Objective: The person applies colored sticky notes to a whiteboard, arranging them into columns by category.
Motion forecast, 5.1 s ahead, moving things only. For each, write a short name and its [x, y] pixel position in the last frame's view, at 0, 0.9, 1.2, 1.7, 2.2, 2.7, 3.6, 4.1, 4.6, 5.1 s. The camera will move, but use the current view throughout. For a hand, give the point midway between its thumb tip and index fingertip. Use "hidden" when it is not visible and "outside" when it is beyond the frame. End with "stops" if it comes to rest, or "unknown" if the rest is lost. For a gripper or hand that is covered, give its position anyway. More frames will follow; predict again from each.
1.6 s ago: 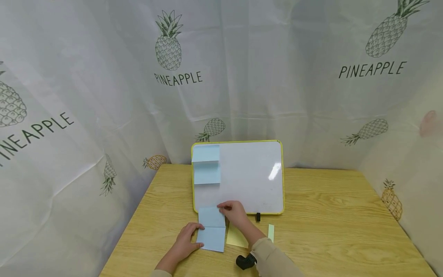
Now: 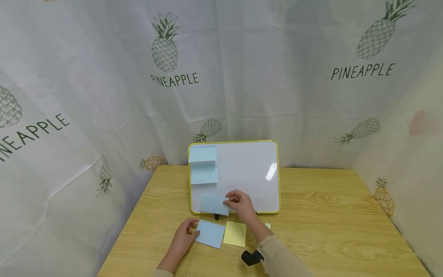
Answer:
blue sticky note: [215, 205] [206, 200] [205, 199] [204, 199] [204, 199] [204, 199] [204, 198] [203, 198] [200, 198] [199, 198]
left hand: [199, 231] [194, 205] [193, 204] [192, 202] [192, 202] [192, 203] [192, 202] [191, 200] [178, 201] [180, 206]
right hand: [225, 203] [217, 206] [215, 206] [213, 206] [213, 204] [215, 198] [216, 202] [208, 205] [195, 206] [191, 206]

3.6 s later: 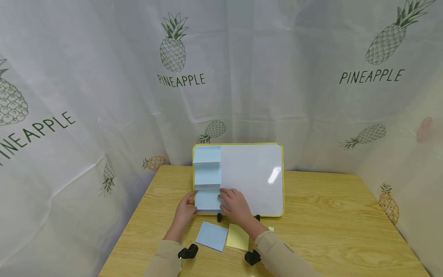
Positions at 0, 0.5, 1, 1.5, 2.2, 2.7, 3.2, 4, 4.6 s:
left hand: [196, 204] [195, 202] [181, 202] [184, 207] [208, 215] [229, 234] [231, 246] [232, 245] [231, 242]
right hand: [220, 204] [212, 207] [199, 207] [195, 207] [224, 218] [238, 234] [240, 251] [242, 246] [245, 242]

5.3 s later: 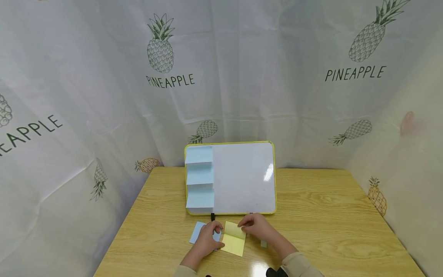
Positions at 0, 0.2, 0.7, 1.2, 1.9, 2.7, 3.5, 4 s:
yellow sticky note: [235, 229] [236, 228] [237, 225] [237, 222] [238, 220] [238, 203] [235, 177] [234, 165]
left hand: [224, 242] [225, 243] [227, 245] [227, 244] [228, 244] [230, 219] [228, 177] [229, 161]
right hand: [241, 231] [242, 228] [244, 225] [244, 221] [247, 218] [250, 203] [246, 181] [241, 165]

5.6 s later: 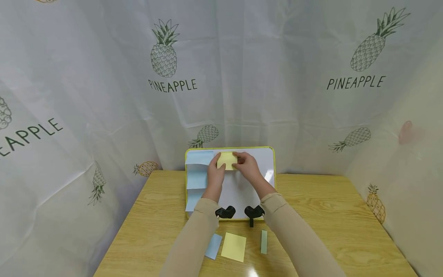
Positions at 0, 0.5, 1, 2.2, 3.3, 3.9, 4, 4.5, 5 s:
left hand: [223, 159] [224, 159] [223, 159] [223, 159] [220, 169] [209, 180] [208, 182] [207, 193] [213, 209]
right hand: [234, 160] [234, 160] [235, 161] [235, 161] [229, 164] [221, 161] [220, 161] [220, 171] [229, 196]

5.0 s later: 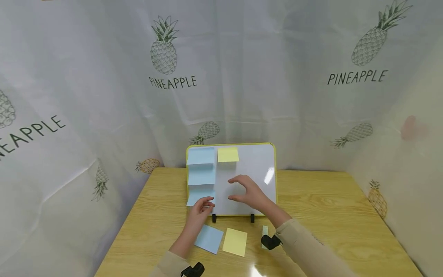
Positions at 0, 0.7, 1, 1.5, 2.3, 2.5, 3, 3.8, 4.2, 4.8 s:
yellow sticky note: hidden [235, 242] [235, 242] [235, 241] [236, 238] [235, 236] [236, 233] [236, 228] [236, 225] [236, 222]
left hand: [213, 205] [226, 241] [228, 253] [227, 251] [228, 247] [228, 246] [227, 248] [230, 247] stops
right hand: [230, 192] [236, 238] [238, 250] [239, 256] [239, 247] [240, 245] [241, 239] [239, 234] [238, 230] [240, 225]

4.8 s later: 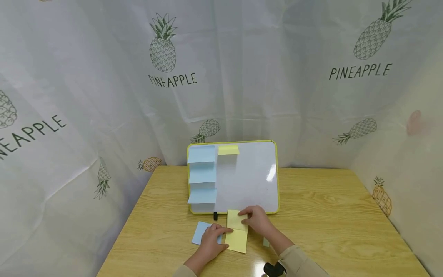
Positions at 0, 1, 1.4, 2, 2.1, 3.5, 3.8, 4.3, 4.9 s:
yellow sticky note: [237, 220] [238, 216] [245, 202] [244, 198] [243, 196] [231, 170] stops
left hand: [233, 243] [232, 243] [232, 243] [230, 218] [230, 214] [223, 176] stops
right hand: [241, 222] [242, 216] [251, 204] [251, 199] [251, 197] [239, 178] stops

